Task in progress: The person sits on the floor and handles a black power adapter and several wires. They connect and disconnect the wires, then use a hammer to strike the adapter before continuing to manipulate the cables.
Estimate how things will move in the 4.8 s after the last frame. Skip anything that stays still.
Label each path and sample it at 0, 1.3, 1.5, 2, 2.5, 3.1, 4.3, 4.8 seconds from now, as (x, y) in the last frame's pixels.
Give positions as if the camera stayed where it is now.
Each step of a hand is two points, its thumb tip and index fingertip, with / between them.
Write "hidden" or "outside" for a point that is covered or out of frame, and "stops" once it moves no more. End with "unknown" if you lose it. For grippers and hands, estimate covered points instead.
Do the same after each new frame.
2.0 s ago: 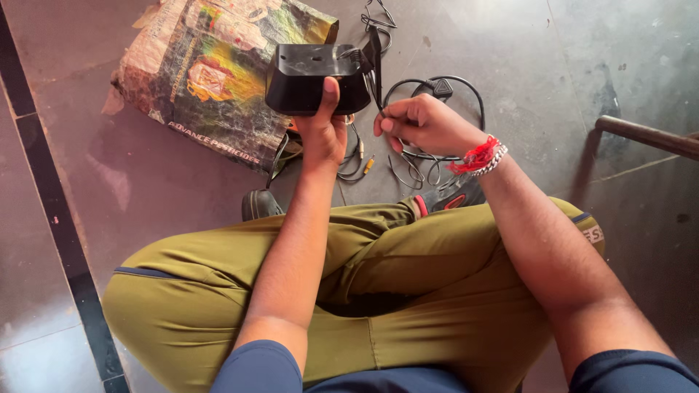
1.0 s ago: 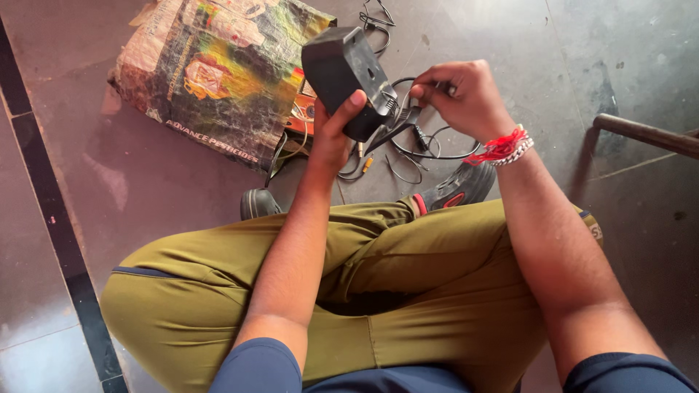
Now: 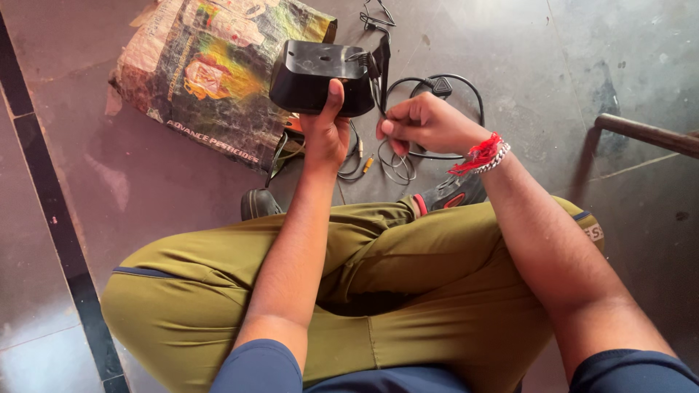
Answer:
small black speaker with stand and attached wire: (323, 79) (342, 87) (336, 85) (322, 80) (323, 81) (324, 80) (330, 80) (341, 82)
left hand: (335, 87)/(325, 67) (345, 104)/(345, 80) (335, 100)/(340, 88) (307, 87)/(334, 69) (301, 86)/(330, 68) (307, 87)/(328, 68) (342, 93)/(331, 72) (344, 95)/(348, 77)
right hand: (383, 127)/(389, 144) (404, 104)/(403, 106) (403, 107)/(401, 111) (395, 120)/(389, 129) (391, 118)/(391, 129) (387, 124)/(395, 135) (413, 93)/(412, 107) (411, 92)/(414, 91)

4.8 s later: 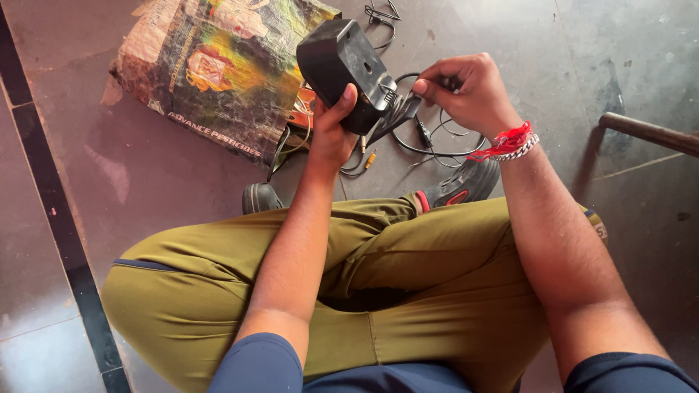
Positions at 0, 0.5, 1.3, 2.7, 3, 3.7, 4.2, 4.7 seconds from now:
small black speaker with stand and attached wire: (345, 75) (338, 75) (326, 73) (330, 74) (337, 70) (329, 77) (319, 76) (339, 74)
left hand: (348, 88)/(352, 70) (322, 82)/(344, 63) (306, 77)/(342, 48) (346, 86)/(330, 63) (339, 81)/(334, 63) (300, 80)/(343, 61) (314, 81)/(324, 61) (349, 91)/(336, 69)
right hand: (416, 86)/(419, 86) (406, 100)/(403, 104) (392, 126)/(396, 135) (395, 129)/(397, 138) (415, 87)/(416, 103) (396, 111)/(395, 124) (376, 134)/(378, 147) (416, 85)/(413, 104)

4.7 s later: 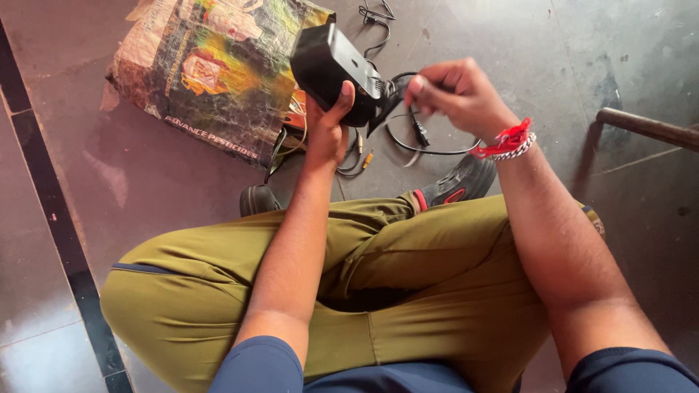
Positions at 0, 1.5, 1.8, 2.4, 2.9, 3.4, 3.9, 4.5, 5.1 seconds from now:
small black speaker with stand and attached wire: (336, 74) (321, 75) (345, 77) (335, 79) (320, 75) (331, 75) (342, 79) (336, 77) (330, 76)
left hand: (347, 91)/(333, 69) (329, 83)/(323, 63) (362, 91)/(325, 51) (299, 77)/(361, 66) (303, 80)/(329, 60) (347, 85)/(333, 65) (332, 84)/(348, 68) (297, 78)/(350, 55) (311, 81)/(344, 56)
right hand: (412, 84)/(410, 103) (386, 141)/(378, 144) (418, 118)/(411, 120) (415, 114)/(405, 121) (395, 139)/(386, 143) (398, 135)/(396, 139) (412, 84)/(418, 85) (400, 91)/(395, 88) (389, 105)/(384, 111)

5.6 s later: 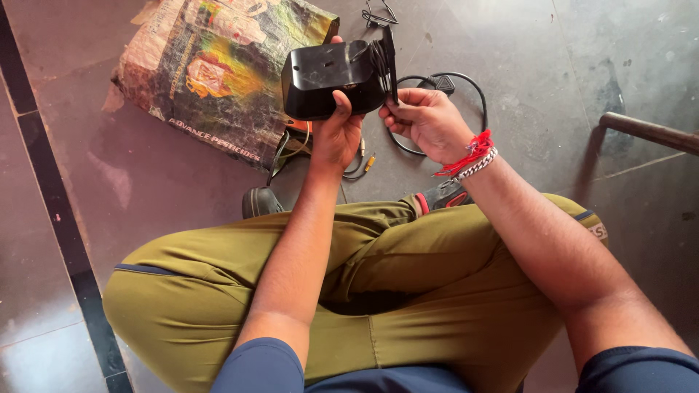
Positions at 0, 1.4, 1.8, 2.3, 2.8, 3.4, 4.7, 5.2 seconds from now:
small black speaker with stand and attached wire: (333, 80) (361, 89) (370, 88) (378, 142) (331, 162) (376, 134) (557, 89) (582, 113)
black cable with yellow and white RCA plugs: (362, 167) (362, 167) (362, 167) (362, 167) (362, 167) (362, 167) (362, 167) (355, 147)
left hand: (339, 93)/(331, 54) (396, 118)/(335, 67) (395, 112)/(345, 63) (364, 166)/(365, 112) (348, 209)/(308, 159) (376, 157)/(354, 128) (416, 143)/(424, 121) (354, 139)/(345, 133)
right hand: (394, 105)/(388, 103) (404, 99)/(400, 100) (407, 89)/(402, 93) (387, 109)/(372, 129) (322, 159)/(330, 161) (353, 104)/(377, 138) (584, 45)/(601, 71) (443, 47)/outside

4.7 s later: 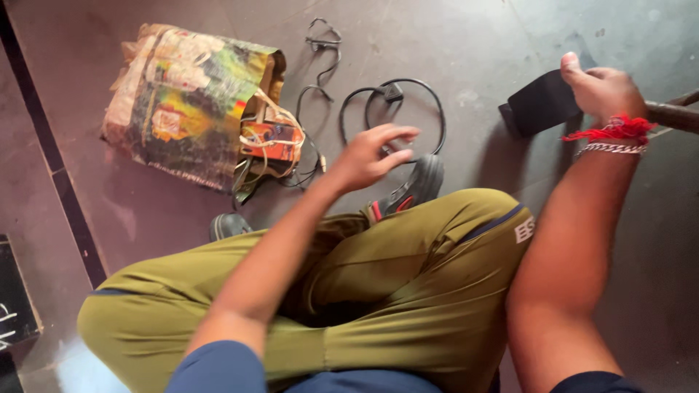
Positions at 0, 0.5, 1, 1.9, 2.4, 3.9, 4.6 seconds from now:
small black speaker with stand and attached wire: (544, 104) (565, 123) stops
thin kinked black cable: (322, 68) (322, 68) (366, 73) (336, 91) (350, 91) (362, 77) (367, 76)
black cable with yellow and white RCA plugs: (310, 171) (351, 157) (363, 171) (361, 149) (391, 148) stops
left hand: (408, 154)/(415, 134) (350, 150)/(342, 144) (354, 161)/(352, 157) (356, 99)/(360, 103) (363, 104)/(375, 100) (365, 127)/(362, 120) (369, 125)/(366, 104)
right hand: (568, 63)/(585, 87) (430, 66)/(442, 19) (399, 156)/(397, 133) (377, 152)/(368, 142) (382, 119)/(374, 110) (388, 113)/(381, 113) (389, 113)/(382, 111)

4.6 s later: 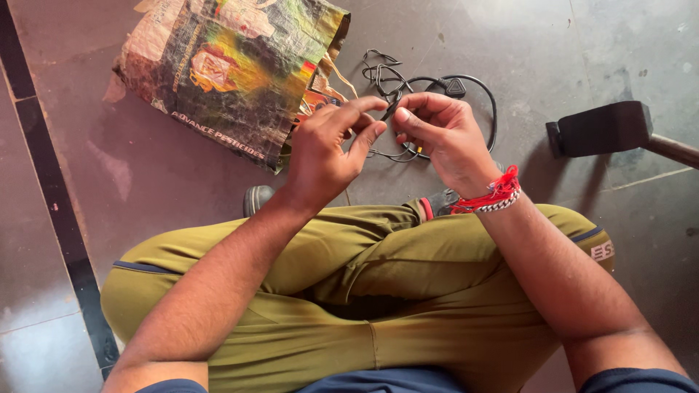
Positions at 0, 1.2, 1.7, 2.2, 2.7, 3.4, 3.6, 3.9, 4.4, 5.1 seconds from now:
left hand: (383, 127)/(380, 104) (378, 128)/(376, 122) (376, 121)/(371, 113) (376, 122)/(377, 115) (368, 114)/(374, 117) (371, 116)/(369, 112) (375, 121)/(372, 116) (371, 129)/(377, 119) (375, 129)/(377, 122) (378, 145)/(372, 135)
right hand: (405, 113)/(398, 109) (404, 110)/(397, 114) (391, 124)/(386, 106) (395, 119)/(387, 106) (386, 126)/(384, 123) (397, 118)/(394, 120) (408, 107)/(405, 110) (410, 102)/(406, 107) (419, 96)/(413, 97) (426, 86)/(421, 89)

